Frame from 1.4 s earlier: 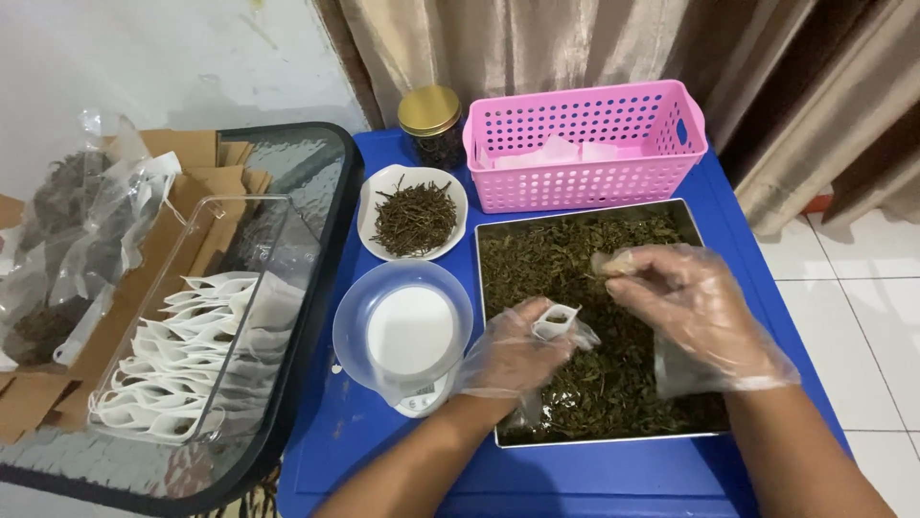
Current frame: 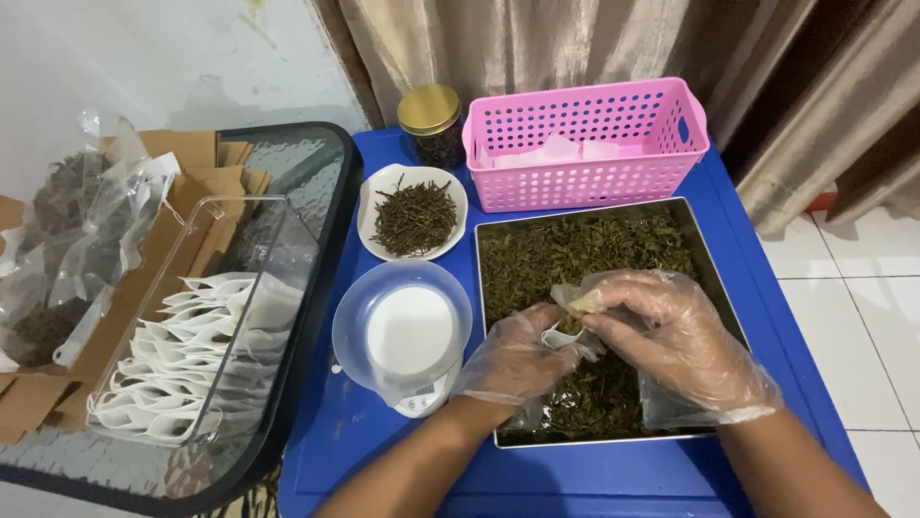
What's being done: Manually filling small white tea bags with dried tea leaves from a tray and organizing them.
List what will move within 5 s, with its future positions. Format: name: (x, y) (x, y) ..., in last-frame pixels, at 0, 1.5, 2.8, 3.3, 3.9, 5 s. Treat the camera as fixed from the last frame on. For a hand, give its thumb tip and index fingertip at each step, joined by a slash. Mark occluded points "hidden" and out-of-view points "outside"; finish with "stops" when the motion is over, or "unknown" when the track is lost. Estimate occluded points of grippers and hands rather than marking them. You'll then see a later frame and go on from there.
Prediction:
small white tea bag: (561, 335) (561, 338) (568, 313) stops
left hand: (588, 334)/(581, 327) (585, 354)/(581, 335) (582, 336)/(575, 302) (586, 327)/(579, 301) (570, 317)/(569, 304) (572, 318)/(561, 304)
right hand: (582, 326)/(572, 316) (588, 323)/(581, 310) (596, 313)/(580, 300) (588, 317)/(573, 311) (577, 320)/(560, 306) (589, 308)/(579, 306)

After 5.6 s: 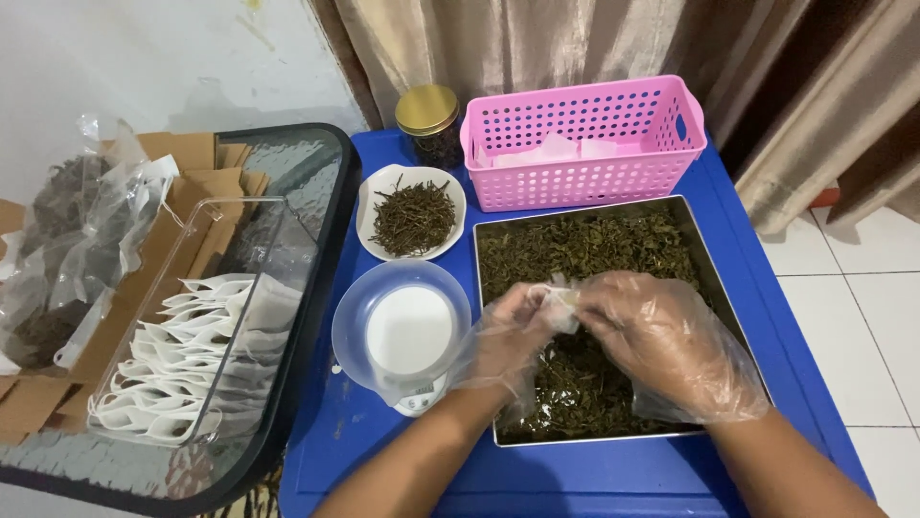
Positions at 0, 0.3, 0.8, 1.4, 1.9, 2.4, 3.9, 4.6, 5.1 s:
small white tea bag: (558, 309) (563, 309) (559, 315) (533, 306) (319, 332) (319, 332) (319, 332) (311, 345) (184, 240)
left hand: (570, 324)/(566, 305) (584, 320)/(580, 299) (577, 336)/(573, 307) (578, 397)/(598, 385) (589, 384)/(600, 372) (554, 378)/(568, 381) (576, 375)/(586, 342) (570, 379)/(571, 370) (412, 468)/(403, 403)
right hand: (579, 309)/(568, 306) (587, 304)/(576, 305) (571, 314)/(567, 319) (551, 273)/(539, 285) (385, 287)/(383, 280) (509, 318)/(537, 330) (399, 308)/(392, 293) (330, 325)/(345, 320) (236, 207)/(256, 223)

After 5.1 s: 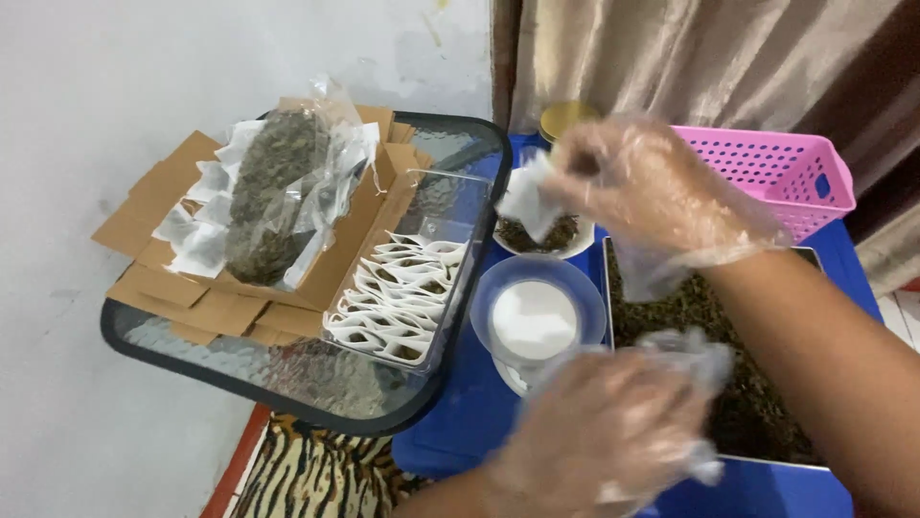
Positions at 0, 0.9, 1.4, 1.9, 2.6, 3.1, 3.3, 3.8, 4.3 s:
small white tea bag: (529, 199) (404, 228) (403, 238) (396, 248) (410, 227) stops
left hand: (692, 423)/(701, 366) (439, 360)/(354, 309) (441, 360)/(350, 298) (440, 358)/(356, 298) (441, 359)/(357, 298) (452, 395)/(350, 305) (456, 478)/(397, 443) (723, 474)/(742, 442) (746, 483)/(767, 425)
right hand: (543, 180)/(549, 197) (406, 229)/(412, 224) (379, 232)/(434, 233) (363, 232)/(410, 247) (409, 213)/(408, 219) (428, 139)/(465, 161) (642, 217)/(636, 136) (790, 425)/(786, 376) (778, 420)/(779, 366)

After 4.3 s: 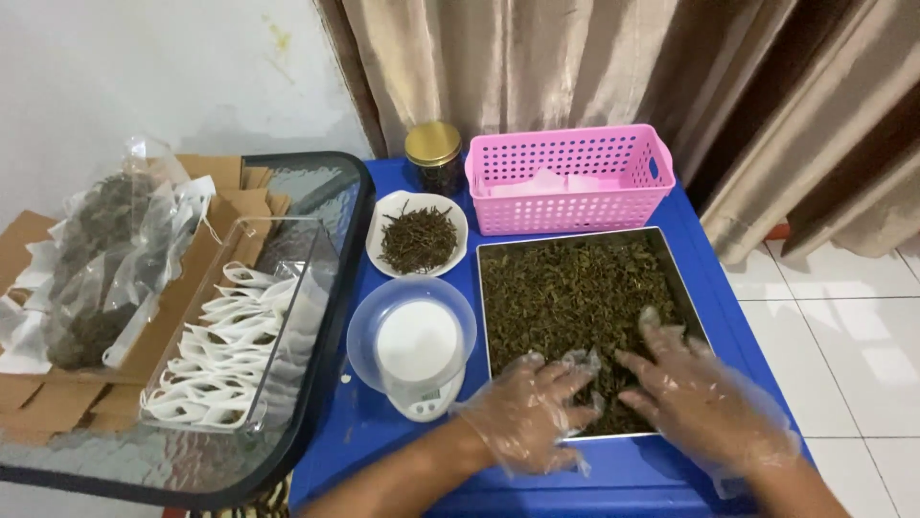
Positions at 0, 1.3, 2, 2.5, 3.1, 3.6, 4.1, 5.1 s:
small white tea bag: hidden (533, 159) (579, 159) (582, 291) (568, 277) (554, 286) (559, 289) (556, 311)
left hand: (585, 467)/(603, 405) (560, 441)/(586, 415) (557, 442)/(585, 404) (567, 362)/(580, 345) (573, 312)/(563, 293) (563, 312)/(551, 295) (556, 326)/(550, 305) (555, 320)/(551, 337)
right hand: (622, 397)/(620, 345) (538, 156)/(525, 133) (589, 147)/(580, 122) (600, 284)/(591, 294) (570, 309)/(570, 289) (552, 310)/(553, 298) (551, 314)/(548, 299) (561, 325)/(550, 286)

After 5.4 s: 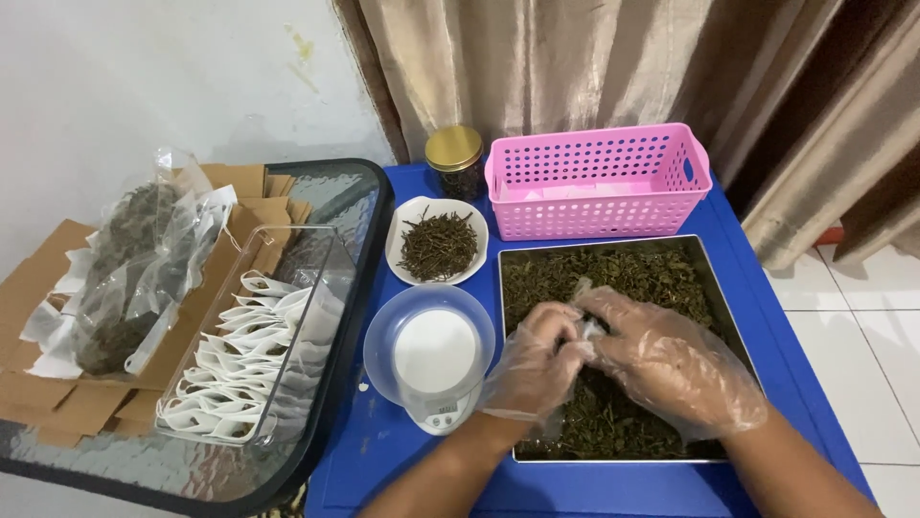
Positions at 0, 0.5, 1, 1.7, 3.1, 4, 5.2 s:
small white tea bag: (589, 332) (592, 353) (585, 369) (564, 330) stops
left hand: (580, 341)/(580, 348) (597, 373)/(594, 357) (597, 395)/(601, 378) (588, 345)/(576, 331) (579, 341)/(576, 341) stops
right hand: (587, 345)/(581, 307) (629, 348)/(598, 349) (592, 376)/(561, 310) (631, 333)/(607, 311) (644, 311)/(630, 279) (629, 397)/(633, 382) (656, 347)/(649, 299)

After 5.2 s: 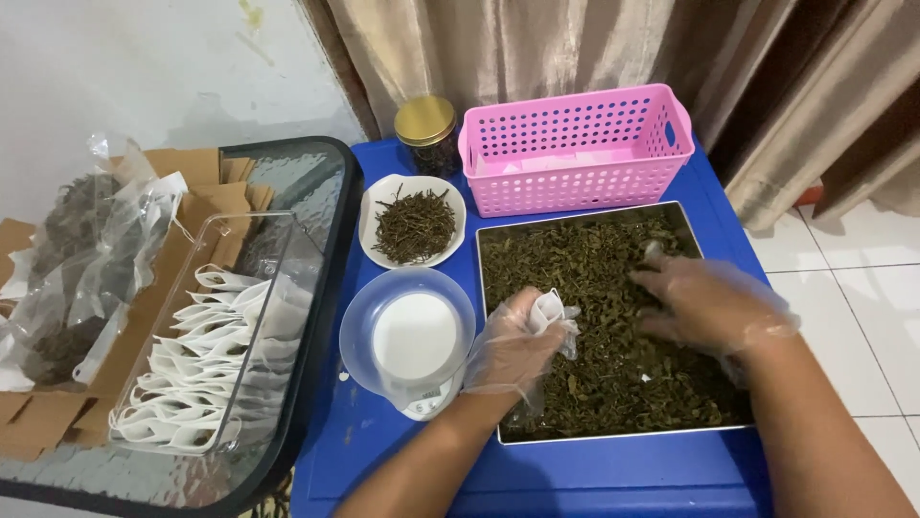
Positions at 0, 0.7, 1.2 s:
small white tea bag: (548, 311) (581, 350) (604, 407)
left hand: (566, 321)/(556, 325) (583, 363)/(583, 362) (567, 401)/(592, 399)
right hand: (638, 322)/(631, 273) (650, 319)/(622, 309) (573, 268)/(568, 271)

